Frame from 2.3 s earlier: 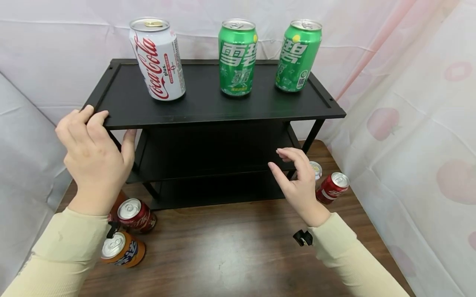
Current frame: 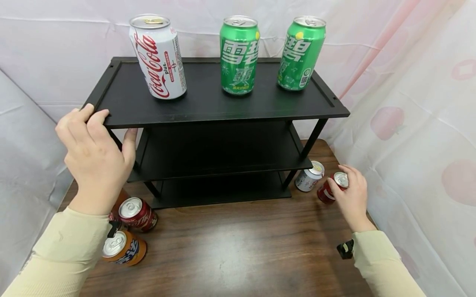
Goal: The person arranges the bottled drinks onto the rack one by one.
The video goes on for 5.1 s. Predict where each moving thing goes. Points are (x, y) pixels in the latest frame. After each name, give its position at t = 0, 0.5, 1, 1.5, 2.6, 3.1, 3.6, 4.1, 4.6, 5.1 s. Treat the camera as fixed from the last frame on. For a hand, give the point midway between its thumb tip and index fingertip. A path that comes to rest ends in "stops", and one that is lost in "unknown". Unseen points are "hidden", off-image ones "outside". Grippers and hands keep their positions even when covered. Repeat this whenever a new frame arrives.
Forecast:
red Coca-Cola can: (332, 187) (332, 187) (331, 188) (330, 188) (329, 189) (327, 194) (327, 195) (327, 196) (330, 194) (330, 191)
right hand: (336, 174) (338, 177) (336, 180) (336, 181) (334, 188) (333, 194) (334, 196) (333, 196) (335, 192) (334, 187)

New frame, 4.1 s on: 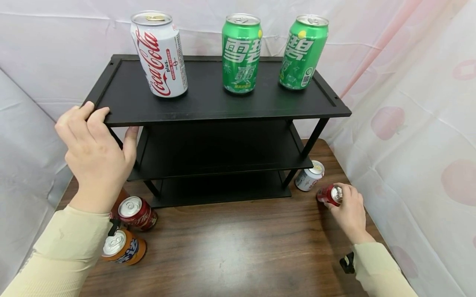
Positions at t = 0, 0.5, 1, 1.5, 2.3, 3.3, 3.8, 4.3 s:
red Coca-Cola can: (330, 196) (333, 193) (333, 190) (333, 186) (325, 176) (312, 158) (302, 147) (294, 138)
right hand: (333, 196) (335, 192) (334, 187) (333, 177) (325, 165) (310, 144) (298, 134) (289, 126)

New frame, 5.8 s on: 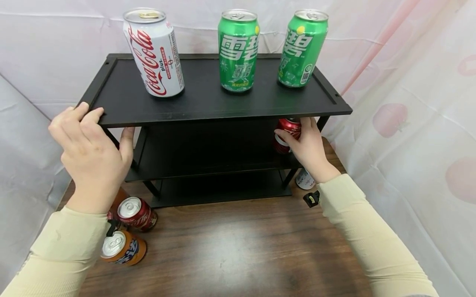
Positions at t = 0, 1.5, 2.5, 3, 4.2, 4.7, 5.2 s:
right hand: (286, 118) (303, 135) (323, 156) (321, 165) (310, 168) stops

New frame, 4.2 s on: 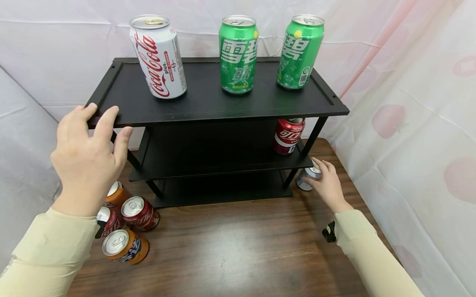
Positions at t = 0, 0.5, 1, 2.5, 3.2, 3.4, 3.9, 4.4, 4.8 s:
white Coca-Cola can: (309, 176) (308, 177) (306, 177) (307, 181) (308, 183) (310, 183) (314, 180) (320, 175) (324, 174)
right hand: (310, 168) (309, 168) (310, 170) (310, 179) (310, 180) (311, 179) (314, 177) (322, 169) (326, 166)

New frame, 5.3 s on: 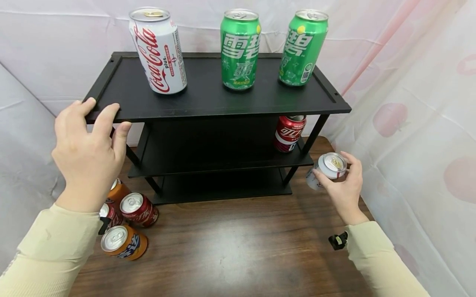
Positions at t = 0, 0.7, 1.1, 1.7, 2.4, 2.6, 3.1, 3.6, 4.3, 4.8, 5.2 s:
white Coca-Cola can: (326, 171) (321, 169) (312, 166) (300, 159) (284, 151) (278, 147) (264, 140) (253, 136) (244, 136) stops
right hand: (330, 163) (325, 159) (316, 155) (301, 150) (283, 145) (275, 140) (258, 133) (247, 123) (239, 125) stops

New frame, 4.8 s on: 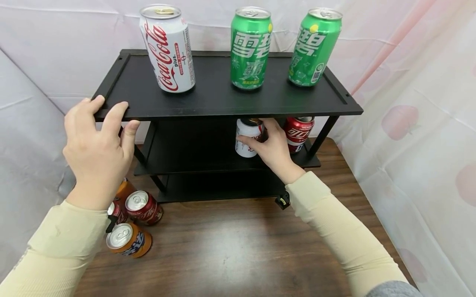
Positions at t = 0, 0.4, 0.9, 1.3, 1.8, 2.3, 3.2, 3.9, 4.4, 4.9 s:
left hand: (124, 110) (125, 110) (123, 112) (123, 112) (118, 125) (119, 156) (140, 196) (139, 234) (137, 239) (138, 239)
right hand: (245, 126) (246, 126) (251, 131) (263, 135) (281, 134) (313, 119) (335, 99) (339, 103) stops

